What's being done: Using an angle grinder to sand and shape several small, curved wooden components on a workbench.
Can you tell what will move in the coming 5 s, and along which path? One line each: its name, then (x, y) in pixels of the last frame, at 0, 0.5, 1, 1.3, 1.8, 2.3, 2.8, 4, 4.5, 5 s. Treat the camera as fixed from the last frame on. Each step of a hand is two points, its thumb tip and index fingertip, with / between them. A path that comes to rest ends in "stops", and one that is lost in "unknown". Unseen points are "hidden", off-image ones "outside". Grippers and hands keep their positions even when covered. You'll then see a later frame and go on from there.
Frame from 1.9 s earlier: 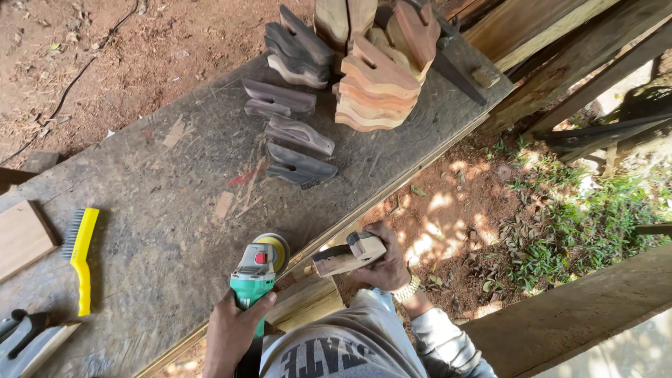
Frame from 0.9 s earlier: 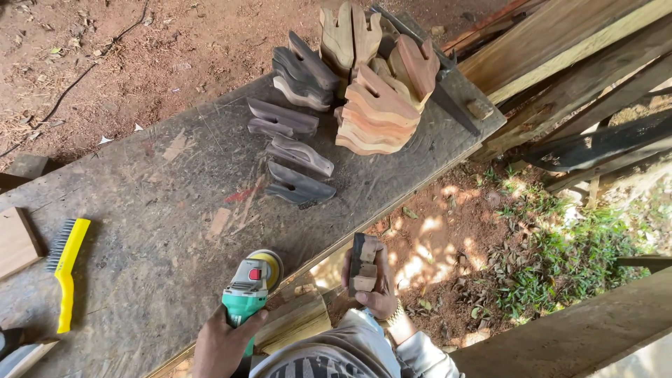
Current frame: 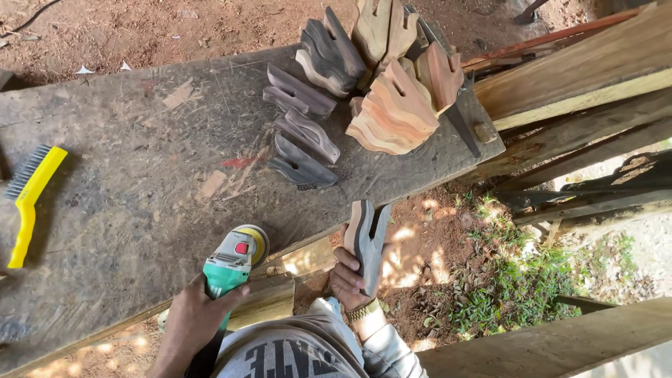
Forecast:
left hand: (243, 293)/(229, 287) (239, 295)/(223, 289) (236, 296)/(221, 287) (219, 302)/(207, 298) (229, 299)/(220, 291) (267, 308)/(253, 286) (300, 310)/(281, 284) (295, 307)/(276, 280) (294, 306)/(276, 279) (301, 302)/(281, 278)
right hand: (390, 241)/(343, 227) (378, 234)/(353, 222) (315, 232)/(320, 223) (331, 240)/(338, 223) (315, 263)/(313, 247) (308, 267)/(310, 244) (307, 273)/(313, 262) (314, 271)/(308, 245) (311, 271)/(310, 247) (313, 274)/(313, 259)

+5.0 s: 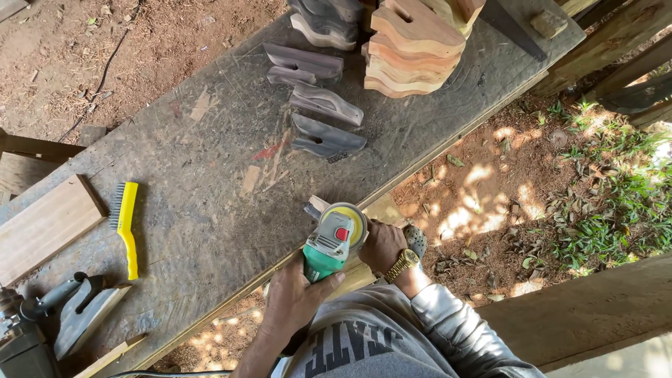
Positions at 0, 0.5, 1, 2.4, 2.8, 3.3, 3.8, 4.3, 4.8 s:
left hand: (340, 276)/(321, 256) (327, 270)/(304, 251) (341, 276)/(325, 254) (335, 275)/(309, 268) (316, 271)/(293, 259) (307, 268)/(288, 252) (318, 266)/(298, 248) (313, 246)/(300, 243) (308, 241)/(288, 238)
right hand: (363, 243)/(361, 228) (355, 237)/(355, 219) (360, 244)/(363, 234) (364, 237)/(367, 215) (353, 241)/(355, 223) stops

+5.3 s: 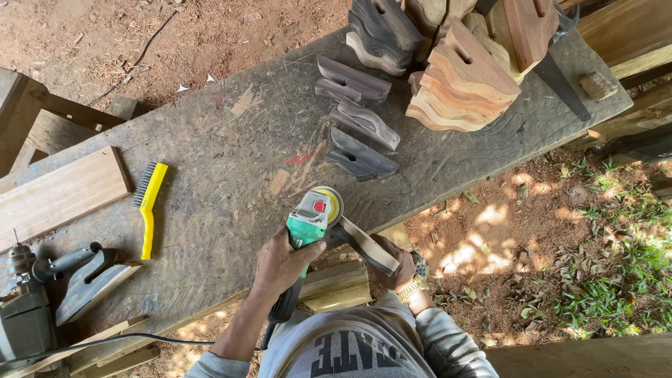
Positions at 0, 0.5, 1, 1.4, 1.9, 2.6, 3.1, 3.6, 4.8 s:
left hand: (326, 242)/(307, 237) (323, 268)/(307, 246) (343, 288)/(324, 269) (334, 277)/(320, 256) (330, 263)/(304, 257) (327, 252)/(307, 245) (335, 256)/(315, 247) (325, 246)/(311, 244) (346, 292)/(328, 267)

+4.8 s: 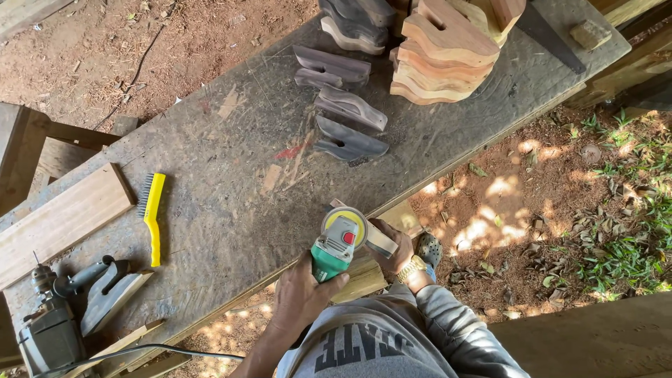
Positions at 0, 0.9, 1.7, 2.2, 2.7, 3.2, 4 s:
left hand: (342, 279)/(324, 257) (316, 256)/(289, 245) (319, 251)/(306, 237) (316, 241)/(302, 240) (312, 244)/(307, 241) (346, 292)/(331, 269) (355, 289)/(334, 267)

